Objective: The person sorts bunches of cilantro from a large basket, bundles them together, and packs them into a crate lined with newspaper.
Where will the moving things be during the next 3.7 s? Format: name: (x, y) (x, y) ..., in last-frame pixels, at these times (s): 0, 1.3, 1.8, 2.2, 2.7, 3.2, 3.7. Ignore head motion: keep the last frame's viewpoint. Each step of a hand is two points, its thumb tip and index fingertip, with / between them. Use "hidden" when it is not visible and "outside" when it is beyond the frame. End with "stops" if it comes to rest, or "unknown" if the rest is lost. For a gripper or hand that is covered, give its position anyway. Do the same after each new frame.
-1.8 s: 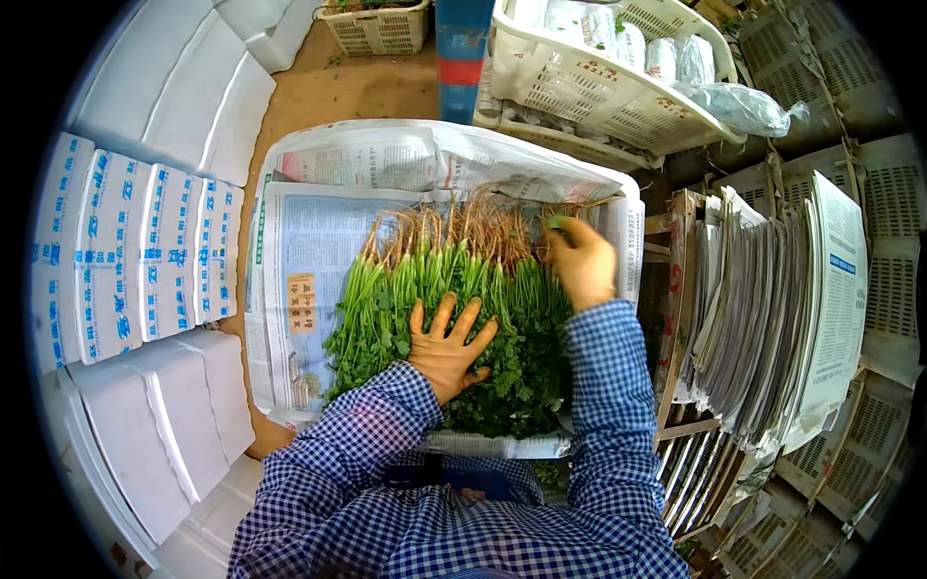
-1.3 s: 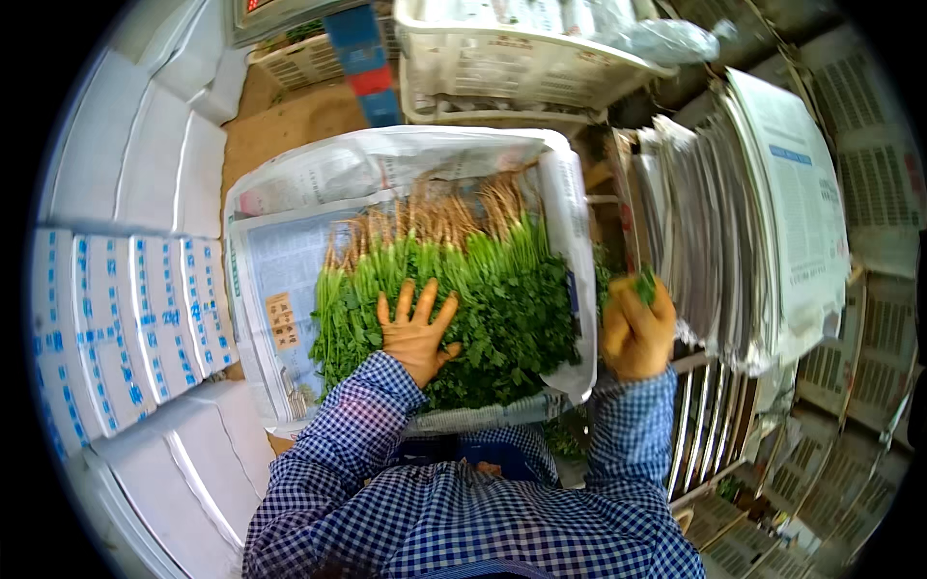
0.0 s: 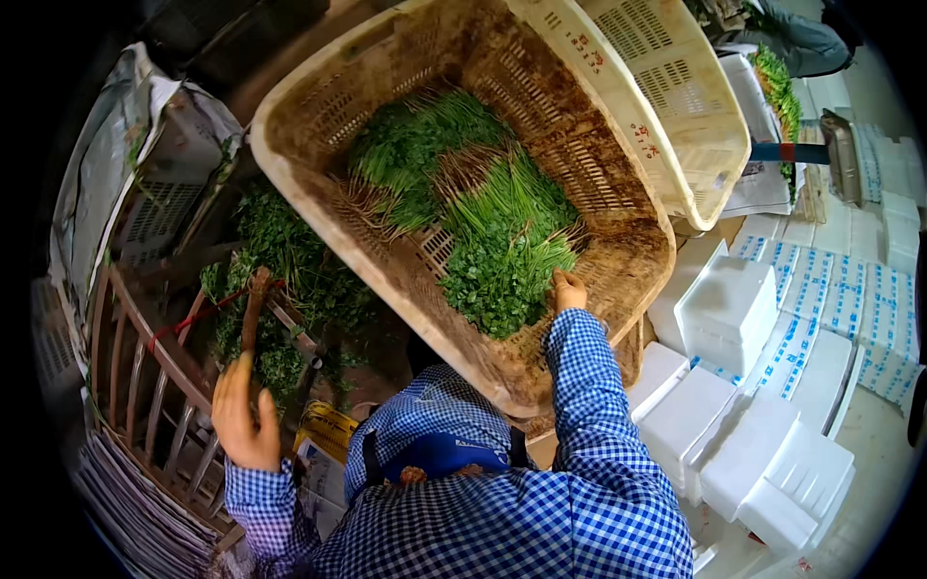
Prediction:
bunch of cilantro with roots: (507, 282) (507, 283) (510, 287) (513, 288) (523, 313) stops
left hand: (255, 389)/(239, 356) (246, 402)/(232, 373) (247, 405)/(234, 375) (248, 391)/(239, 362) (525, 266)/(523, 257) (536, 287)/(513, 260) (537, 292)/(528, 266)
right hand: (552, 265)/(558, 269) (559, 243)/(584, 255) (558, 240)/(565, 250) (561, 262)/(573, 277) (540, 309)/(547, 308) (501, 349)/(509, 337) (499, 349)/(507, 328)

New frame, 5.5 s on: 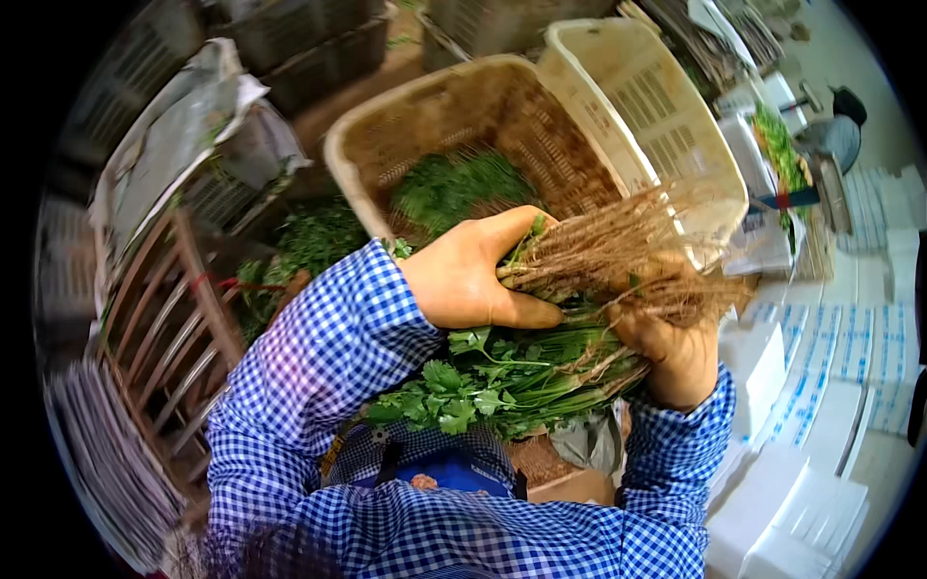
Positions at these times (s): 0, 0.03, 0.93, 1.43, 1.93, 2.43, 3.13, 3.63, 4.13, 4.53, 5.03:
bunch of cilantro with roots: (543, 340) (538, 338) (247, 326) (247, 326) (247, 326) (247, 326) (247, 326) (247, 326) (247, 326) (247, 326) (248, 315)
loose cilantro sprig: hidden hidden hidden hidden hidden (265, 303) (228, 400) (250, 270) hidden hidden hidden
left hand: (544, 323)/(559, 242) (535, 314)/(541, 235) (224, 352)/(209, 333) (296, 336)/(258, 309) (312, 347)/(276, 312) (206, 338)/(204, 309) (272, 283)/(283, 273) (274, 283)/(276, 262) (220, 348)/(211, 322) (303, 338)/(265, 307) (266, 325)/(236, 306)
right hand: (618, 312)/(611, 301) (606, 301)/(598, 291) (288, 246)/(292, 220) (236, 289)/(249, 263) (244, 272)/(257, 262) (261, 295)/(254, 289) (259, 427)/(238, 423) (250, 193)/(247, 161) (305, 242)/(315, 228) (281, 242)/(296, 211) (257, 257)/(265, 217)

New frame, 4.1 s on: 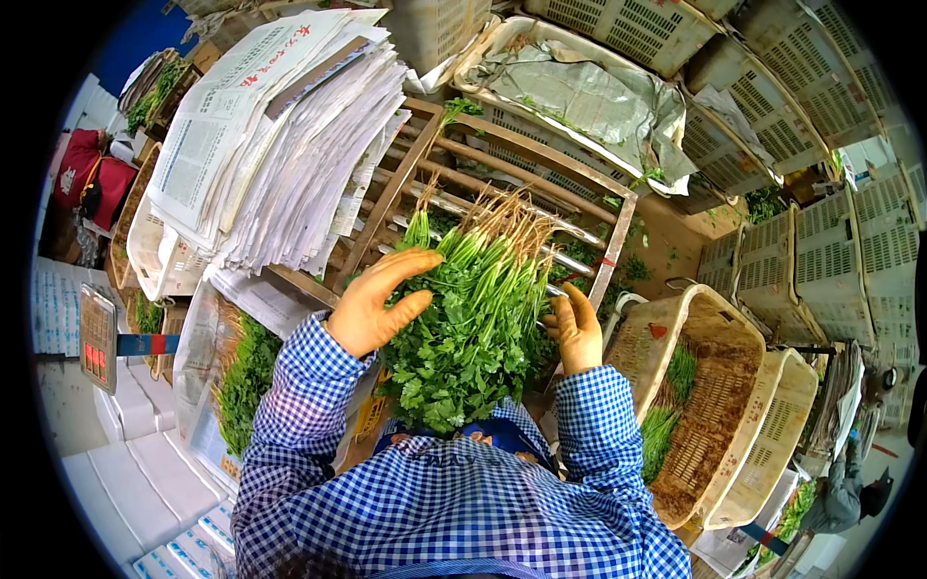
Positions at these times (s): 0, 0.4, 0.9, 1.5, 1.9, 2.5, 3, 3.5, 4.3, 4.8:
bunch of cilantro with roots: (471, 311) (471, 311) (460, 287) (481, 319) (479, 318) (481, 333) (486, 230) (380, 250) (497, 276) (508, 275)
left hand: (434, 304)/(434, 256) (476, 356)/(479, 300) (482, 329)/(467, 273) (490, 273)/(466, 234) (487, 274)/(468, 229) (489, 300)/(490, 268) (315, 328)/(308, 303) (450, 391)/(453, 329) (448, 254)/(429, 195) (471, 216)/(441, 172)
right hand: (561, 298)/(566, 287) (547, 274)/(570, 260) (503, 244)/(539, 222) (512, 238)/(532, 212) (500, 212)/(485, 177) (490, 226)/(492, 217) (663, 181)/(657, 180) (608, 181)/(624, 176) (516, 177)/(529, 175) (585, 231)/(612, 210)

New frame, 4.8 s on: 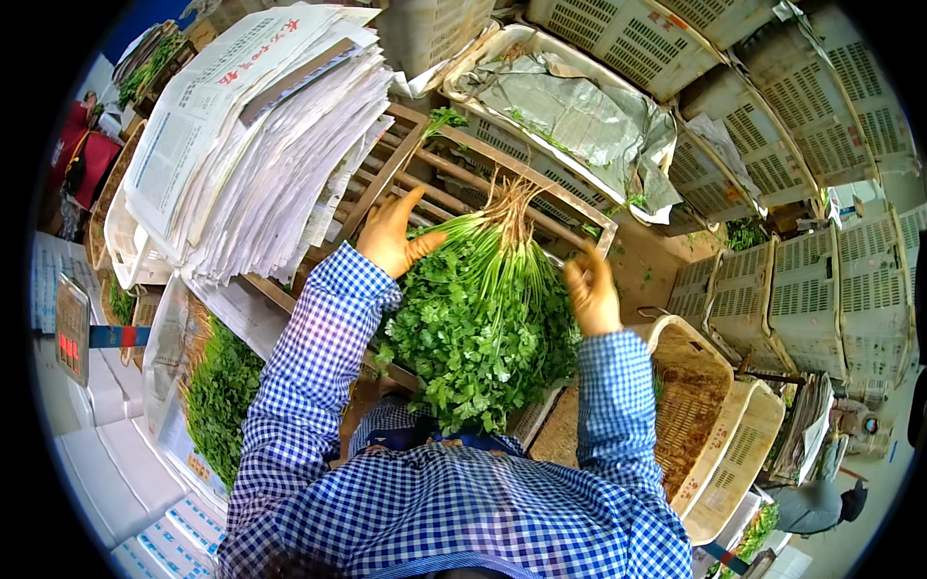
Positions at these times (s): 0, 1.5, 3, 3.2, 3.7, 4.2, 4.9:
bunch of cilantro with roots: (481, 307) (481, 307) (481, 318) (412, 345) (217, 447) (244, 443) (232, 457)
left hand: (447, 240)/(421, 188) (515, 290)/(528, 257) (483, 285)/(447, 243) (406, 341)/(371, 269) (202, 457)/(185, 458) (224, 458)/(206, 453) (249, 463)/(216, 439)
right hand: (562, 263)/(593, 241) (544, 284)/(541, 288) (509, 282)/(528, 240) (444, 341)/(481, 264) (198, 457)/(186, 412) (214, 449)/(203, 424) (209, 441)/(198, 422)

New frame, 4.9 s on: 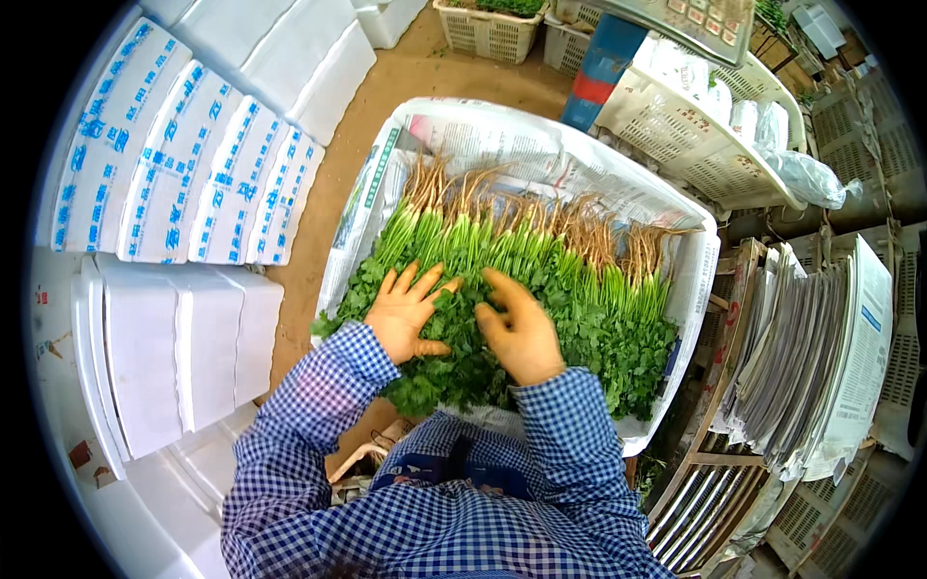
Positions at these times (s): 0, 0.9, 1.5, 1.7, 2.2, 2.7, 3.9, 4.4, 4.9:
bunch of cilantro with roots: (420, 282) (419, 256) stops
left hand: (446, 348)/(458, 277) (437, 355)/(465, 292) (483, 343)/(500, 292) (484, 343)/(500, 297) (487, 344)/(504, 297) (487, 343)/(503, 297) (484, 341)/(501, 295) (483, 336)/(498, 295) (496, 322)/(507, 279)
right hand: (479, 302)/(494, 263) (474, 309)/(492, 260) (504, 242)/(511, 213) (519, 230)/(517, 218) (510, 197)/(517, 195) (486, 230)/(491, 231) (532, 207)/(534, 211) (613, 235)/(609, 244) (709, 445)/(729, 413)

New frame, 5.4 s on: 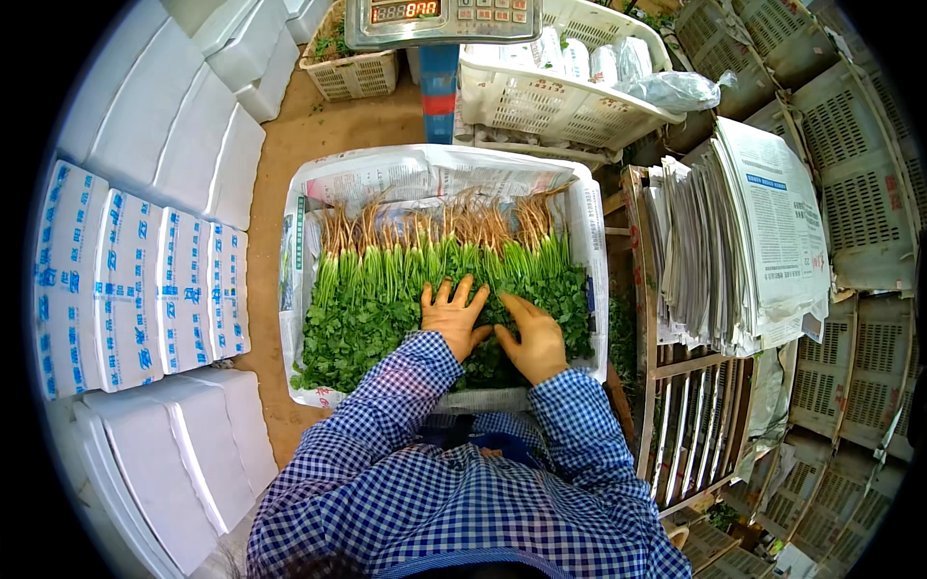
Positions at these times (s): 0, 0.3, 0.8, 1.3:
newspaper sheet: (775, 217) (775, 217) (775, 217) (800, 223)
right hand: (498, 330)/(508, 295) (495, 323)/(504, 288) (794, 283)/(806, 275) (786, 266)/(785, 270)

